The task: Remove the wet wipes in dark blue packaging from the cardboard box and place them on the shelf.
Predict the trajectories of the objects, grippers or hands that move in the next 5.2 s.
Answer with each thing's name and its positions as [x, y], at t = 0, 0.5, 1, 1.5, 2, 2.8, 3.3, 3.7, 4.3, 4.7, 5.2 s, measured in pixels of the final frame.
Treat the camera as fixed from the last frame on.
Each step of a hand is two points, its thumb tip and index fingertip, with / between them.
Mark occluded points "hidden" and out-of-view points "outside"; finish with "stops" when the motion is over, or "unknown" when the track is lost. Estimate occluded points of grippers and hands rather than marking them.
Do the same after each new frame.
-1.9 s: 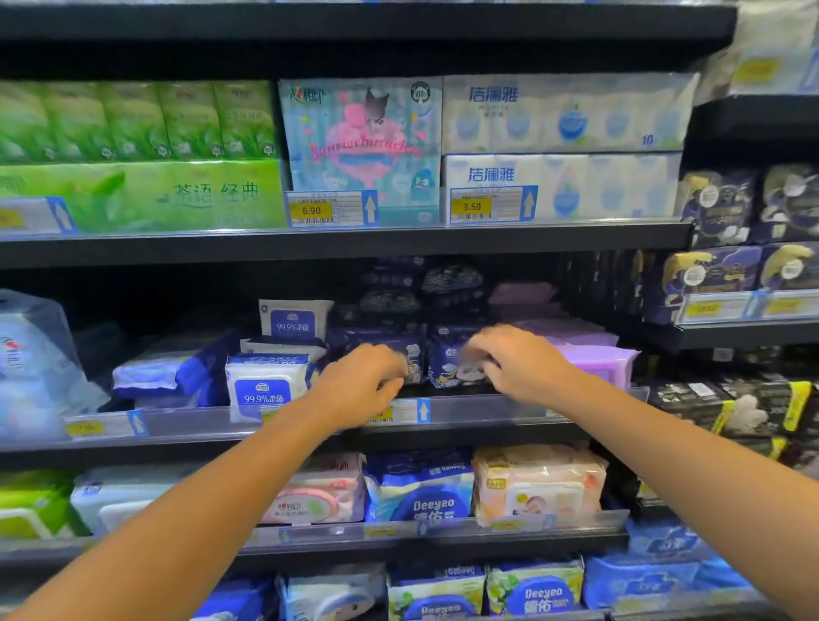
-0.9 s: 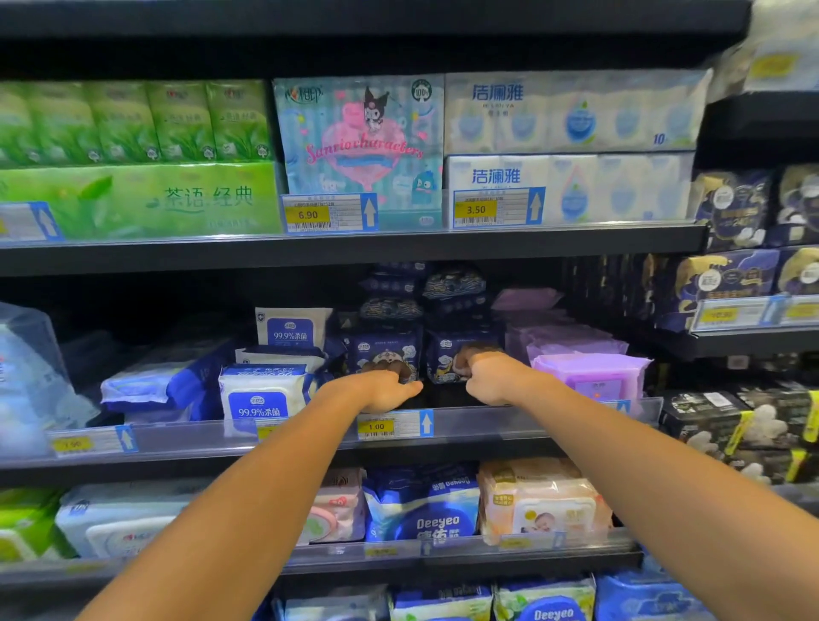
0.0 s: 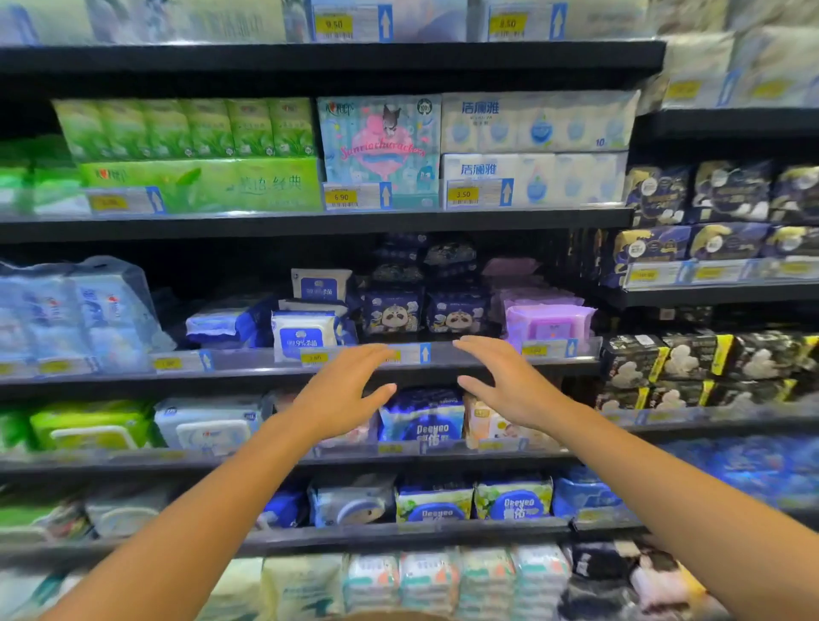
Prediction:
dark blue panda wet wipes pack: hidden outside outside outside outside outside outside [362, 609] [385, 401] [372, 326] [395, 296]
dark blue panda wet wipes pack: hidden outside outside outside outside outside outside [460, 602] [487, 390] [456, 298] [455, 317]
left hand: [395, 383]/[396, 346] outside/[351, 602] outside outside outside outside outside outside/[346, 603] [391, 421]/[365, 390] [376, 340]/[356, 318] [394, 308]/[375, 283]
right hand: [461, 377]/[457, 339] outside/[443, 587] outside outside outside outside outside [475, 612]/[480, 586] [509, 396]/[514, 373] [472, 297]/[479, 277] [474, 314]/[474, 304]

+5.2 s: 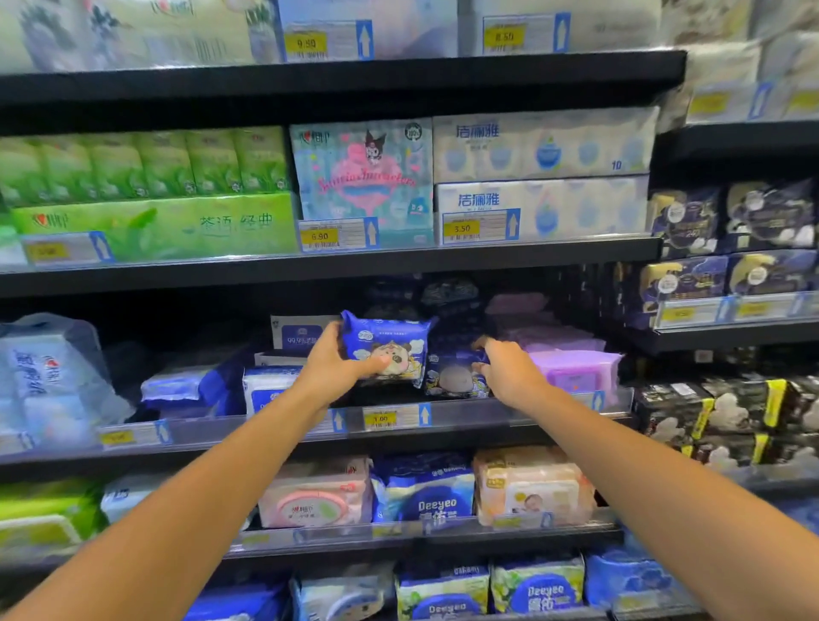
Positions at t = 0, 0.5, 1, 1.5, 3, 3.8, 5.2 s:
dark blue panda wet wipes pack: [386, 350] [392, 370] [390, 372] [381, 387] stops
dark blue panda wet wipes pack: outside outside outside outside outside outside [352, 475]
dark blue panda wet wipes pack: hidden hidden hidden hidden outside outside [494, 438]
left hand: [386, 363]/[363, 333] [376, 374]/[364, 359] [386, 396]/[381, 368] [342, 580]/[345, 528] outside outside [352, 495]/[324, 453]
right hand: [480, 364]/[479, 351] [504, 377]/[485, 337] [472, 390]/[475, 355] [446, 582]/[437, 521] outside outside [510, 470]/[501, 415]

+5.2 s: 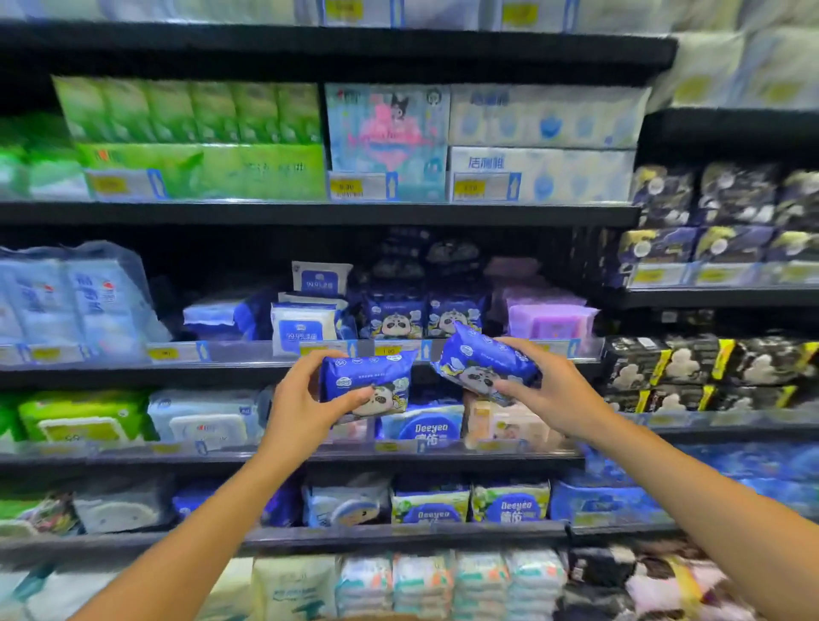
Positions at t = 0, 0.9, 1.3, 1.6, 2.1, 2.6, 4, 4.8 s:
dark blue panda wet wipes pack: [369, 383] [395, 304] [396, 321] stops
dark blue panda wet wipes pack: [484, 365] [459, 325] stops
left hand: [370, 394]/[347, 364] [393, 303]/[375, 282] [387, 328]/[376, 295] [413, 359]/[409, 333] [394, 401]/[392, 369] outside outside outside
right hand: [495, 385]/[491, 343] [472, 320]/[467, 302] [470, 328]/[466, 303] [457, 366]/[461, 334] [448, 423]/[445, 381] outside/[400, 610] outside outside

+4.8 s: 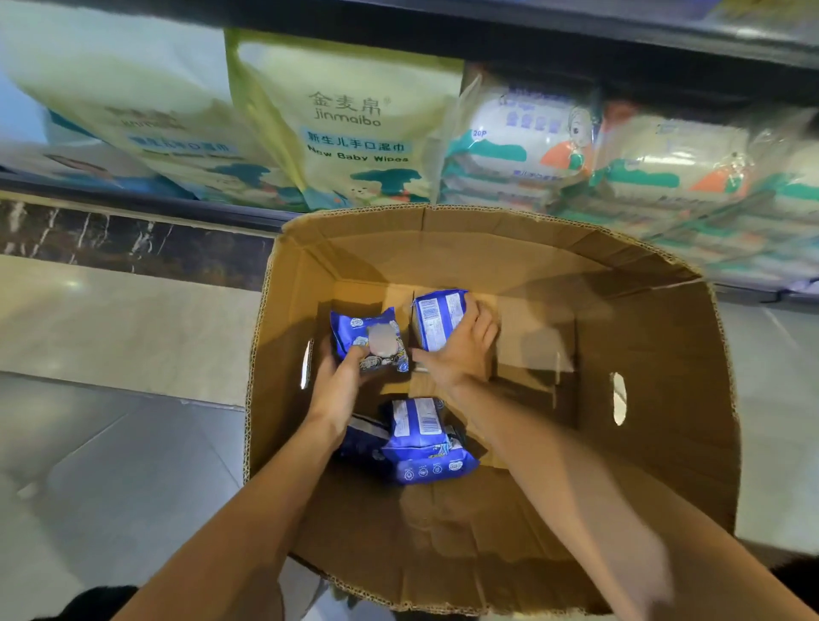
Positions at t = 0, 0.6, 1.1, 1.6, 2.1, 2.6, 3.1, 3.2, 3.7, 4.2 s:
dark blue panda wet wipes pack: [370, 341] [371, 356] [379, 361] [462, 427] hidden hidden hidden hidden hidden hidden
dark blue panda wet wipes pack: [439, 319] [484, 323] [502, 327] [702, 317] hidden hidden hidden hidden hidden hidden
left hand: [370, 343]/[356, 328] [366, 360]/[348, 343] [384, 365]/[359, 355] [439, 392]/[363, 316] unknown
right hand: [410, 351]/[468, 300] [495, 317]/[493, 321] [504, 343]/[525, 318] [790, 380]/outside unknown

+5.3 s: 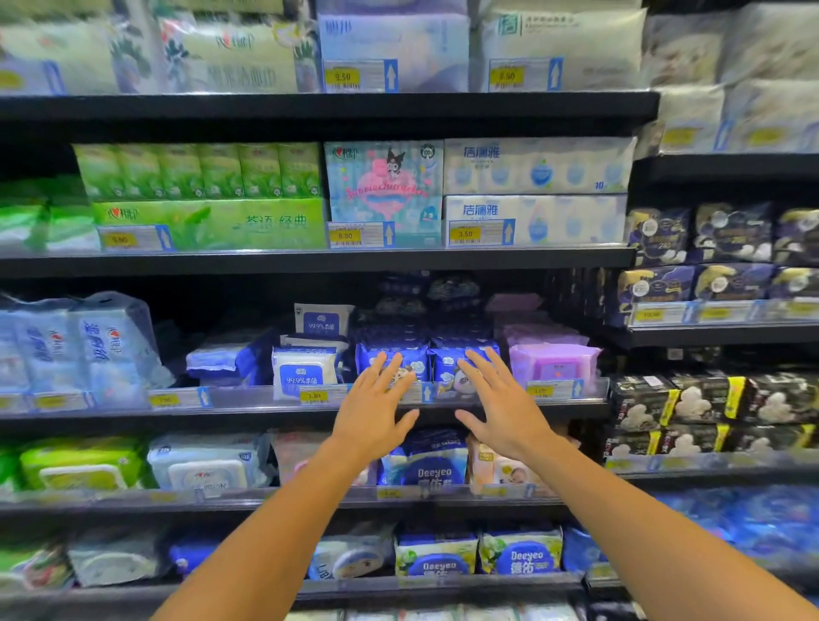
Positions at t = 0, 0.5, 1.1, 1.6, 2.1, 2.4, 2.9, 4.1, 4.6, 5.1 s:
dark blue panda wet wipes pack: outside outside outside outside outside outside outside outside [378, 414] [402, 322]
dark blue panda wet wipes pack: outside outside outside outside outside outside outside outside [482, 402] [473, 315]
left hand: [417, 409]/[412, 371] [366, 568]/[374, 520] outside outside outside outside outside [350, 619]/[345, 587] [377, 405]/[374, 376] [403, 316]/[400, 287]
right hand: [457, 408]/[463, 358] [447, 571]/[434, 519] outside outside outside outside outside outside/[468, 616] [498, 414]/[504, 404] [477, 320]/[486, 315]

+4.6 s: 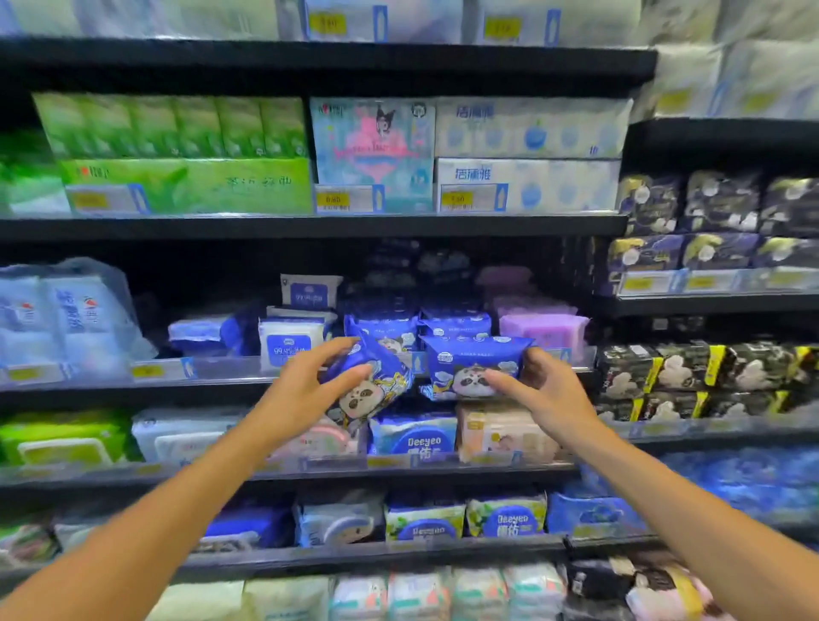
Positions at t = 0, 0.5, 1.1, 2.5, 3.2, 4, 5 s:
dark blue panda wet wipes pack: [369, 379] [392, 289] [394, 293] [384, 289] [380, 308] hidden hidden
dark blue panda wet wipes pack: [473, 366] [464, 282] [454, 292] [453, 290] [445, 310] hidden hidden
left hand: [368, 370]/[364, 342] [393, 282]/[390, 254] [401, 284]/[401, 268] [365, 295]/[349, 250] outside outside outside
right hand: [489, 378]/[495, 369] [468, 288]/[477, 283] [460, 291]/[474, 300] [465, 290]/[484, 297] outside/[360, 591] outside outside

